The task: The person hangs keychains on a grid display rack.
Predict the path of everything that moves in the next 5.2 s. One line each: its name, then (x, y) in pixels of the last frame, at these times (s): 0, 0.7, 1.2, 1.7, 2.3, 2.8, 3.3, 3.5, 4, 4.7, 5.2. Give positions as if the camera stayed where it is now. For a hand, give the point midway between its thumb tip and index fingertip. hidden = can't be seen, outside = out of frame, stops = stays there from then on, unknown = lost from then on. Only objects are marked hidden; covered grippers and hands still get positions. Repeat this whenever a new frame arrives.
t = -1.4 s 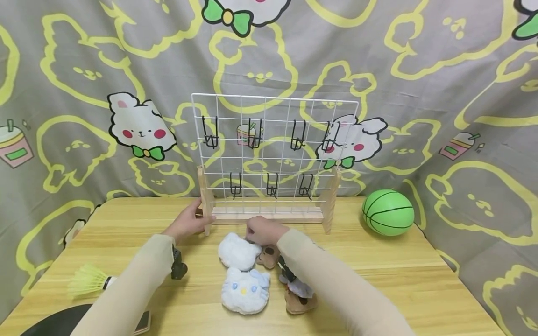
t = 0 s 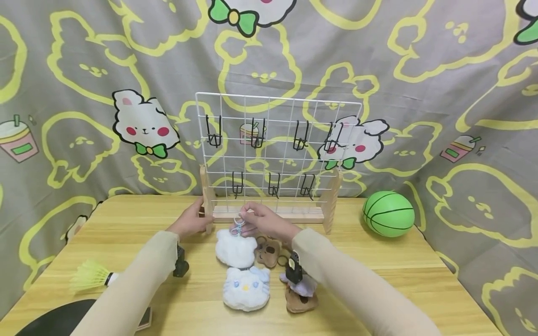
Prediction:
white cat plush keychain: (235, 248) (222, 206) (204, 183) (213, 178) stops
white cat plush keychain with blue bow: (246, 288) (246, 288) (246, 288) (246, 288) (246, 288) (246, 288) (246, 287) (244, 292) (239, 298) stops
right hand: (240, 218) (229, 167) (212, 142) (214, 143) (223, 149) (234, 198) (246, 263) (244, 268) (240, 276) (244, 275) (244, 269)

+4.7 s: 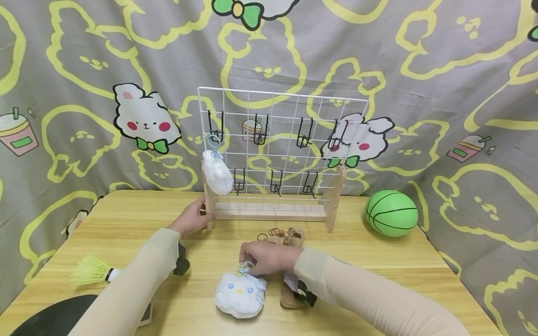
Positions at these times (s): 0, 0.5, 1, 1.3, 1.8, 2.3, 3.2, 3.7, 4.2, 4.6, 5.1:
white cat plush keychain with blue bow: (240, 295) (240, 298) (240, 289) (246, 272) (250, 226) (256, 183) (258, 176) stops
right hand: (246, 273) (245, 267) (241, 252) (242, 242) (251, 192) (265, 143) (265, 144) (275, 153) (294, 178) (278, 214) (262, 234)

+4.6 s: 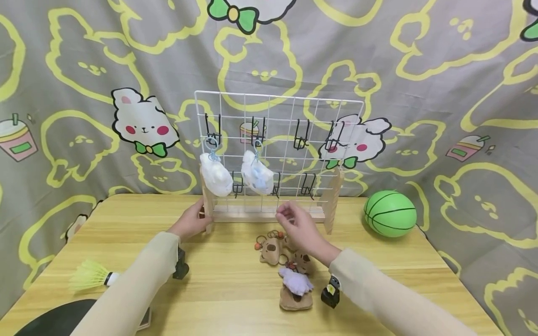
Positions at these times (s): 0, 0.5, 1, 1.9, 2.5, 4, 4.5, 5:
small brown capybara keychain: (270, 251) (270, 253) (272, 258) (273, 260) (274, 260) (305, 201) (299, 180) (296, 178)
right hand: (276, 215) (260, 236) (262, 243) (263, 246) (262, 241) (308, 166) (313, 146) (310, 150)

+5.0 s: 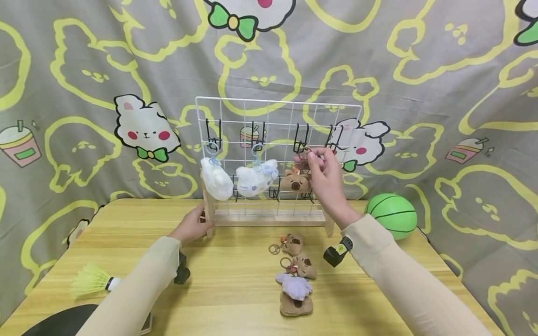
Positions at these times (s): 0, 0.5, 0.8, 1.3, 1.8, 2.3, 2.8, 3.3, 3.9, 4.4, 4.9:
brown capybara keychain: (304, 268) (304, 268) (304, 268) (304, 268) hidden hidden hidden (309, 281) (314, 281) (319, 254) (340, 201)
right hand: (309, 153) (315, 161) (323, 168) (301, 209) (284, 259) (285, 264) (285, 267) (287, 267) (301, 254) (315, 223) (347, 168)

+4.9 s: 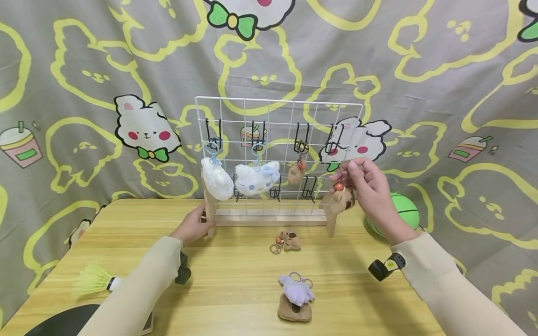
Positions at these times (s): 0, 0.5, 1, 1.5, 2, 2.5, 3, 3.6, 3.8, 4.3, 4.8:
brown capybara keychain: (340, 201) (339, 183) (336, 186) (327, 172) stops
purple plush keychain: (297, 290) (297, 290) (297, 290) (297, 290) (297, 290) (297, 290) (294, 295) (293, 294) (294, 293) (293, 289) (284, 276)
right hand: (348, 167) (351, 150) (345, 155) (350, 169) (318, 227) (293, 279) (295, 282) (299, 273) (300, 270) (295, 257) (287, 240)

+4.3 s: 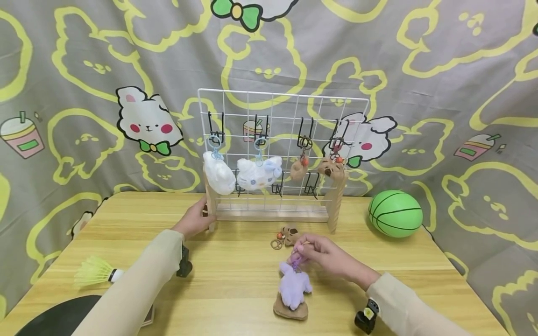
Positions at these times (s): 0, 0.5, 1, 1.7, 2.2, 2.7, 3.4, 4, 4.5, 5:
small brown capybara keychain: (292, 235) hidden hidden hidden hidden hidden (286, 238) (291, 243) (295, 248) (293, 262)
purple plush keychain: (294, 286) (285, 272) (261, 240) (236, 222) (235, 218) (240, 213) stops
right hand: (297, 253) (289, 236) (267, 213) (243, 199) (243, 198) (250, 209) (273, 243) (280, 247) (284, 251) (286, 236)

